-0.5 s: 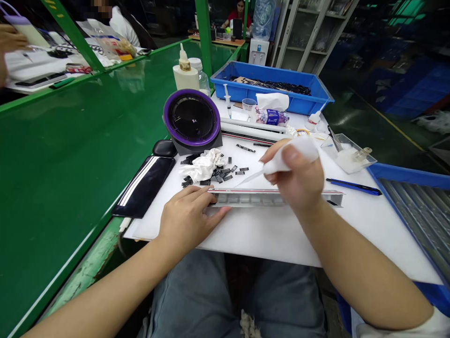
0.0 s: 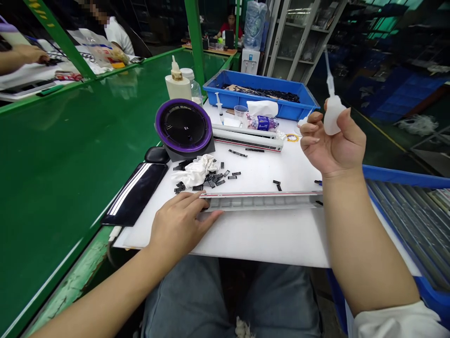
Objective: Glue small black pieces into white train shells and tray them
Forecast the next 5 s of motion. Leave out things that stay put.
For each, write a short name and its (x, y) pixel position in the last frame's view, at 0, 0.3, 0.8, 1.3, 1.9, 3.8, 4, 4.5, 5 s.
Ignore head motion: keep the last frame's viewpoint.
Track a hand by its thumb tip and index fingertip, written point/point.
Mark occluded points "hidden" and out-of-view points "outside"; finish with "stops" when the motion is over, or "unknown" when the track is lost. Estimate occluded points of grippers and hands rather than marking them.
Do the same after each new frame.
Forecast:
white train shell with red stripe: (262, 201) (262, 201) (257, 201) (258, 201) (254, 202) (259, 202) (251, 205) (263, 206) (255, 204)
small white glue bottle with long nozzle: (333, 115) (299, 148) (296, 159) stops
thin metal applicator rod: hidden hidden hidden (349, 151) (254, 196) hidden (228, 208) (207, 215) (370, 144)
right hand: (334, 111)/(321, 113) (298, 153)/(301, 144) (309, 155)/(310, 143) (357, 142)/(357, 145) (280, 190)/(284, 201) unknown

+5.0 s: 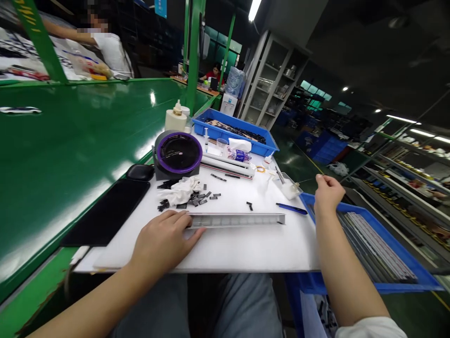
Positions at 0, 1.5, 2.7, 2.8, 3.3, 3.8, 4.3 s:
white train shell with red stripe: (236, 220) (235, 220) (229, 159) (233, 155) (205, 216) (189, 220) (182, 225)
small black plastic piece: (251, 207) (251, 207) (251, 207) (251, 207) (252, 207) (243, 209) (242, 214)
left hand: (202, 226)/(189, 228) (200, 228)/(191, 225) (237, 227)/(213, 190) (229, 211)/(209, 182) (192, 231)/(203, 211) (234, 214)/(234, 203) (231, 212)/(229, 203)
right hand: (319, 174)/(318, 177) (267, 228)/(265, 213) (227, 242)/(235, 217) (233, 225)/(235, 207) (255, 205)/(248, 206) (250, 209)/(245, 214) (251, 214)/(245, 218)

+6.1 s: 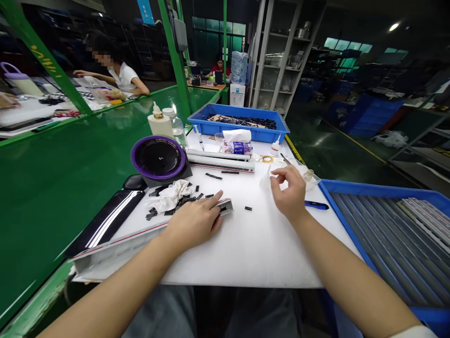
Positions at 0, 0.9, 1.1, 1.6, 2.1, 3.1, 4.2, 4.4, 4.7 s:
left hand: (221, 217)/(216, 218) (222, 217)/(220, 215) (222, 216)/(220, 213) (222, 217)/(219, 217) (222, 216)/(222, 215) (222, 214)/(227, 210) (228, 212)/(230, 207) (228, 211)/(229, 210) (228, 210)/(229, 211)
right hand: (272, 181)/(269, 178) (230, 219)/(228, 211) (230, 219)/(228, 210) (230, 219)/(228, 211) (230, 218)/(228, 209) (235, 214)/(231, 212) (236, 207)/(229, 202) (237, 207)/(229, 203) (255, 199)/(245, 192)

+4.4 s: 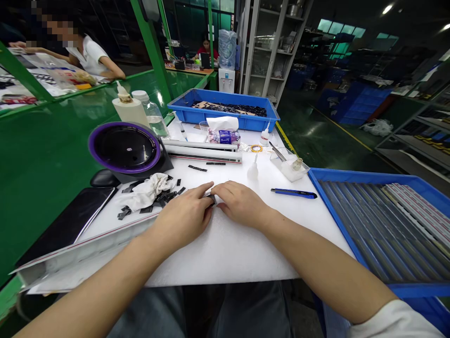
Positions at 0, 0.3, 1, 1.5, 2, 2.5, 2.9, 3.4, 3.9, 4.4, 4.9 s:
small white glue bottle with long nozzle: (252, 172) (252, 172) (256, 161) (260, 170) (244, 191) (242, 192) (241, 192) (242, 191) (243, 191) (242, 192) (241, 195)
right hand: (220, 201)/(211, 197) (239, 191)/(226, 185) (251, 164)/(253, 152) (258, 162)/(253, 173) (228, 190)/(228, 195) (226, 191)/(225, 196) (226, 190)/(224, 196) (227, 190)/(225, 196) (228, 189)/(226, 196) (227, 191)/(226, 197) (225, 194)/(224, 197)

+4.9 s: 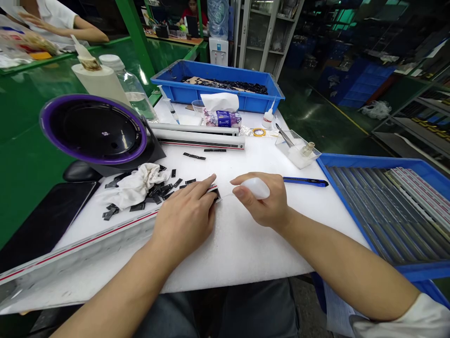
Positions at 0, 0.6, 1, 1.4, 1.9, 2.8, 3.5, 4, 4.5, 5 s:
white train shell with red stripe: (127, 237) (128, 236) (127, 236) (124, 238) (122, 238) (128, 233) (115, 237) (120, 237) (130, 228) (125, 227)
small white glue bottle with long nozzle: (254, 189) (253, 195) (283, 180) (291, 144) (256, 156) stops
thin metal applicator rod: hidden hidden hidden hidden hidden (318, 141) (232, 191) (231, 184) (336, 131) (316, 139)
left hand: (213, 201)/(218, 194) (212, 201)/(214, 200) (214, 201)/(214, 199) (212, 201)/(215, 200) (210, 202)/(215, 200) (211, 201)/(214, 203) (211, 202)/(215, 203) (210, 201)/(215, 203) stops
right hand: (234, 188)/(232, 192) (229, 199)/(228, 196) (272, 172)/(258, 176) (278, 141)/(274, 136) (253, 163)/(252, 156) (313, 140)/(314, 139) (243, 182)/(245, 188) (241, 172)/(244, 176) (367, 110)/(356, 131) (319, 132)/(323, 140)

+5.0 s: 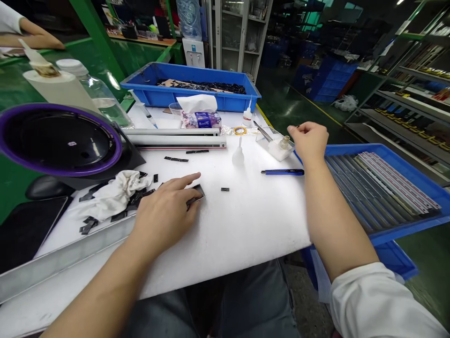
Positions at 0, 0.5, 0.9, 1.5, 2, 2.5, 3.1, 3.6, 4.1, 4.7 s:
white train shell with red stripe: (105, 238) (100, 242) (102, 237) (126, 243) (184, 222) (183, 227) (157, 239) (181, 220) (179, 224) (177, 217)
small black plastic piece: (225, 190) (225, 190) (225, 189) (233, 166) (242, 161) hidden hidden hidden hidden hidden
left hand: (195, 198)/(201, 199) (193, 200)/(199, 198) (192, 197)/(201, 198) (219, 205)/(217, 195) (190, 271)/(208, 254) (104, 267)/(98, 236) (99, 273)/(110, 261) (76, 289)/(108, 263) (76, 299)/(109, 270) (83, 285)/(101, 274)
right hand: (291, 127)/(296, 134) (266, 142)/(262, 139) (239, 191)/(219, 194) (238, 170)/(236, 171) (245, 164)/(245, 166) (114, 283)/(101, 296) (144, 244)/(112, 252) (244, 158)/(250, 137) (230, 167)/(231, 158) (231, 165)/(230, 160)

